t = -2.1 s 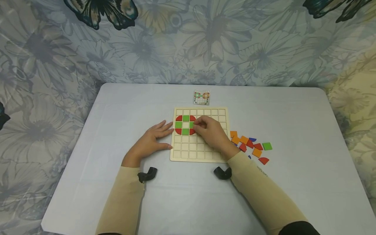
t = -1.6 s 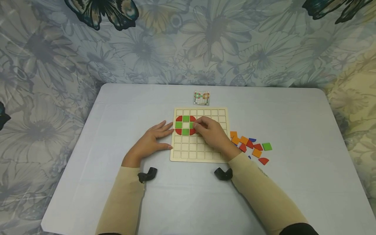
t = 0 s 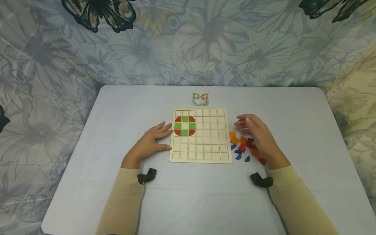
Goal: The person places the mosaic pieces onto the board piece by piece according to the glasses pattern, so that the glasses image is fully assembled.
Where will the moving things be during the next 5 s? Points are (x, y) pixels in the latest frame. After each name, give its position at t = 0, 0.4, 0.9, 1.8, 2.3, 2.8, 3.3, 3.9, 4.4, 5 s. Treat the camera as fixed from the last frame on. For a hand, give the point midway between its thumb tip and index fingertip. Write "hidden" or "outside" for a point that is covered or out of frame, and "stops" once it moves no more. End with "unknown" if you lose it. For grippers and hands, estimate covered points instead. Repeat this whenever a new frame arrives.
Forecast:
orange square tile: (233, 134) (233, 134) (233, 134) (238, 133) (229, 128) (210, 126) (200, 126) stops
right hand: (246, 118) (242, 127) (238, 135) (242, 135) (231, 128) (215, 124) (207, 124) (205, 122) (204, 121) (208, 116)

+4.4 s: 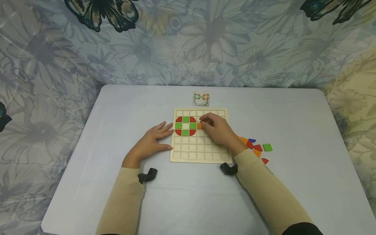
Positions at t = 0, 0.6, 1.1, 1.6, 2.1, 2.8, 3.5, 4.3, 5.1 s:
orange square tile: (235, 138) (235, 138) (235, 138) (235, 138) (235, 138) (238, 135) (241, 132) (218, 131) (208, 126)
right hand: (205, 121) (210, 116) (231, 111) (248, 114) (241, 132) (243, 136) (243, 132) (224, 128) (215, 124)

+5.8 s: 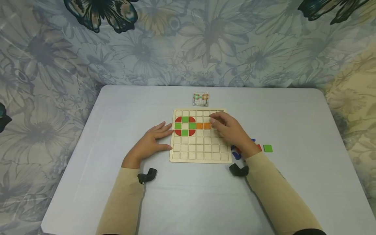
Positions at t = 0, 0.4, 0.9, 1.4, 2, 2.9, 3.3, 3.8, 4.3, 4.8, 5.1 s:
green square tile: (268, 148) (268, 148) (268, 148) (268, 148) (268, 148) (265, 148) (267, 148) (258, 137) (243, 130) (228, 122) (220, 120)
right hand: (215, 118) (227, 116) (254, 117) (274, 124) (271, 145) (274, 149) (275, 149) (265, 135) (250, 128) (235, 120) (227, 117)

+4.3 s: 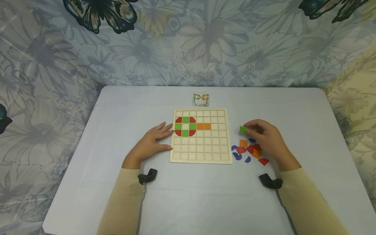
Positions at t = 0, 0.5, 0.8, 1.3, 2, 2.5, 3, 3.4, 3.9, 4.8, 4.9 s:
green square tile: (243, 130) (228, 122) (220, 120) (215, 120) stops
right hand: (250, 128) (236, 120) (227, 117) (222, 118) (221, 113) (234, 109) (253, 116) (257, 123) (250, 141) (251, 146) (251, 146)

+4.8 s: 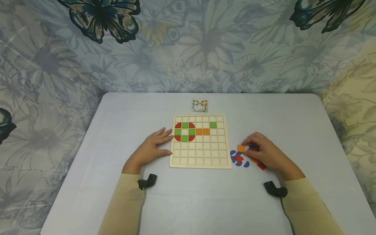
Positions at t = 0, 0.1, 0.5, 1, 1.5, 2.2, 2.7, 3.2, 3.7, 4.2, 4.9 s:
orange square tile: (241, 149) (241, 149) (241, 148) (239, 141) (227, 133) (221, 131) stops
right hand: (249, 150) (249, 150) (249, 148) (246, 139) (234, 131) (228, 129) (227, 127) (236, 122) (248, 127) (261, 137) (257, 156)

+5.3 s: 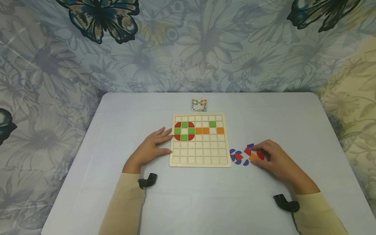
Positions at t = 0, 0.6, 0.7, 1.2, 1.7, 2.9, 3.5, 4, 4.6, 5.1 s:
orange square tile: (254, 157) (255, 155) (255, 154) (247, 149) (230, 145) (214, 138) stops
right hand: (257, 156) (258, 156) (258, 155) (253, 149) (237, 145) (220, 135) (219, 133) (228, 126) (250, 126) (256, 136)

